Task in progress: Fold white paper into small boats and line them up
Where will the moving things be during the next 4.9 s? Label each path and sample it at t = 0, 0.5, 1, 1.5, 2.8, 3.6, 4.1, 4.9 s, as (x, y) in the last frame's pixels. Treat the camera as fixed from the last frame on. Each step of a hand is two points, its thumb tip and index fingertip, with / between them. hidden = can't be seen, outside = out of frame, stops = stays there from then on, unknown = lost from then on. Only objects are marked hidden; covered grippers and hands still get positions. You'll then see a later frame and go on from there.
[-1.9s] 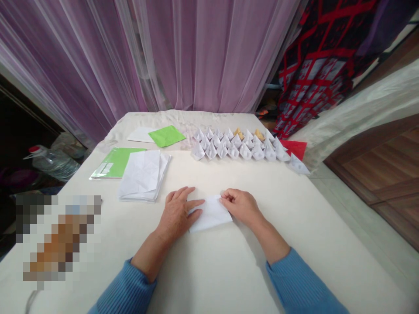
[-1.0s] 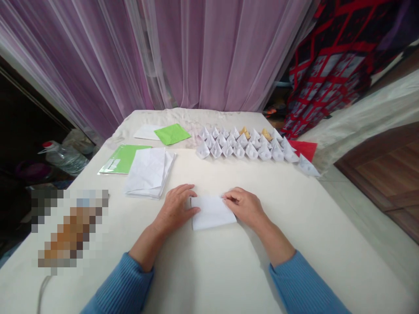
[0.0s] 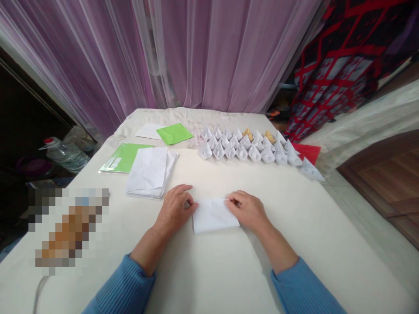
left hand: (194, 203)/(192, 206) (193, 204)/(192, 207) (194, 202)/(192, 206) (194, 201)/(191, 206) (194, 202)/(201, 202) stops
right hand: (229, 202)/(227, 205) (229, 201)/(229, 206) (228, 199)/(229, 205) (228, 200)/(230, 206) (234, 201)/(220, 203) (217, 223)/(204, 229) (205, 230)/(192, 233) (192, 254)/(193, 224)

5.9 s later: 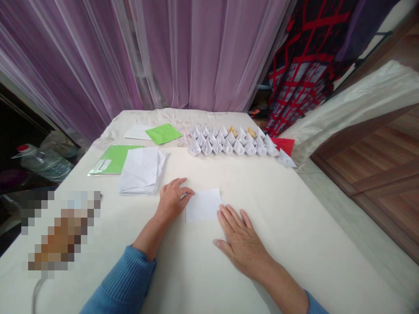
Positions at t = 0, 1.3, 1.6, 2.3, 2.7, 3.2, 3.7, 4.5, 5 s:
folded white paper sheet: (204, 205) (199, 187) (201, 185) (200, 184) (199, 185) (200, 186) (200, 187) (197, 186) (205, 184)
left hand: (188, 194)/(193, 195) (184, 192)/(188, 188) (186, 193)/(191, 191) (201, 205)/(205, 191) (191, 209)/(194, 195) (185, 207)/(187, 199) (192, 191)/(191, 178) (190, 196)/(186, 178) (196, 190)/(198, 179)
right hand: (217, 240)/(216, 213) (213, 179)/(212, 179) (212, 178)/(208, 166) (201, 212)/(203, 189) (201, 212)/(203, 189) (202, 211)/(204, 189) (203, 203)/(203, 188) (205, 190)/(207, 177) (210, 192)/(213, 179)

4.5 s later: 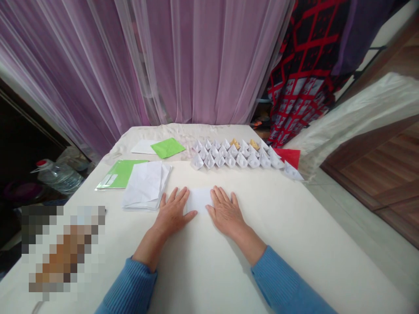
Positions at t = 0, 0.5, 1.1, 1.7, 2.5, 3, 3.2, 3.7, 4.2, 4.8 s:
folded white paper sheet: (200, 201) (208, 199) (206, 198) (195, 201) (204, 200) (203, 199) (202, 199) (205, 196) (208, 204) (209, 195)
left hand: (193, 211)/(189, 192) (199, 205)/(201, 193) (197, 206)/(197, 192) (191, 207)/(193, 194) (187, 211)/(185, 196) (212, 215)/(209, 200) (212, 215)/(207, 200) (199, 202)/(203, 200) (200, 202)/(203, 205) (202, 208)/(204, 204)
right hand: (208, 205)/(210, 191) (214, 207)/(216, 193) (214, 207)/(216, 193) (197, 203)/(194, 190) (229, 201)/(224, 194) (226, 206)/(220, 198) (221, 208)/(216, 200) (220, 205)/(220, 191) (219, 204)/(218, 206) (224, 205)/(221, 204)

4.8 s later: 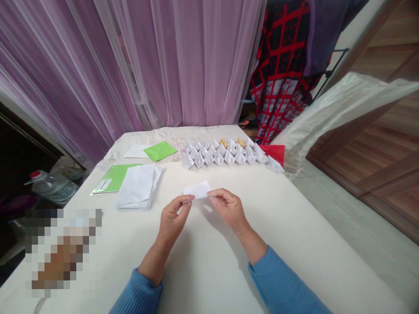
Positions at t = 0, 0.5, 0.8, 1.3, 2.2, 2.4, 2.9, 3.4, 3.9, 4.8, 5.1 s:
folded white paper sheet: (197, 191) (199, 207) (204, 208) (203, 214) (201, 213) (201, 211) (198, 208) (199, 212) stops
left hand: (190, 203)/(193, 199) (191, 219)/(195, 216) (193, 218)/(194, 212) (185, 220)/(196, 209) (188, 224)/(197, 215) (192, 222)/(197, 217) (191, 211)/(188, 218) (192, 216)/(190, 224) (191, 216)/(187, 218) (208, 233)/(205, 214) (208, 233)/(206, 214)
right hand: (210, 198)/(208, 198) (213, 219)/(205, 217) (212, 208)/(208, 209) (212, 206)/(209, 196) (214, 217)/(204, 214) (210, 219)/(205, 220) (209, 204)/(213, 212) (211, 207)/(215, 215) (209, 204)/(211, 211) stops

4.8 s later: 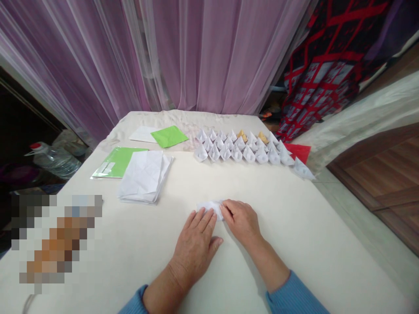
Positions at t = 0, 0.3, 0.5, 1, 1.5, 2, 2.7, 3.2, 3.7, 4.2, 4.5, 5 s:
left hand: (220, 239)/(218, 216) (220, 238)/(218, 216) (221, 238)/(218, 216) (219, 236)/(217, 216) (210, 219)/(212, 212) (204, 215)/(210, 211) (203, 214)/(211, 211) (203, 214)/(210, 211) (203, 211)/(213, 209) (200, 210)/(213, 205) (204, 211)/(213, 205) (208, 216)/(213, 204)
right hand: (223, 205)/(223, 212) (223, 205)/(224, 213) (223, 204)/(224, 213) (223, 204)/(225, 214) (223, 204)/(225, 213) (223, 204)/(225, 214) (224, 203)/(225, 210) (225, 204)/(225, 210) (225, 204)/(225, 210) (225, 205)/(221, 205) (225, 206)/(221, 206) (220, 213)/(221, 206)

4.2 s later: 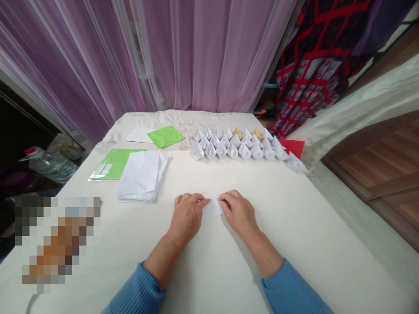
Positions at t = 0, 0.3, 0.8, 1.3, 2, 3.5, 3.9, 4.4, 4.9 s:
left hand: (198, 207)/(211, 201) (202, 208)/(211, 201) (206, 212)/(210, 201) (206, 212)/(210, 201) (206, 212)/(210, 201) (208, 214)/(210, 202) (209, 213)/(210, 202) (199, 216)/(208, 203) (197, 217)/(207, 197)
right hand: (223, 201)/(219, 201) (223, 202)/(219, 202) (217, 209)/(218, 202) (226, 208)/(222, 202) (221, 211)/(222, 211) (224, 212)/(224, 208) (224, 211)/(224, 208) (225, 211)/(224, 208) (210, 214)/(215, 208)

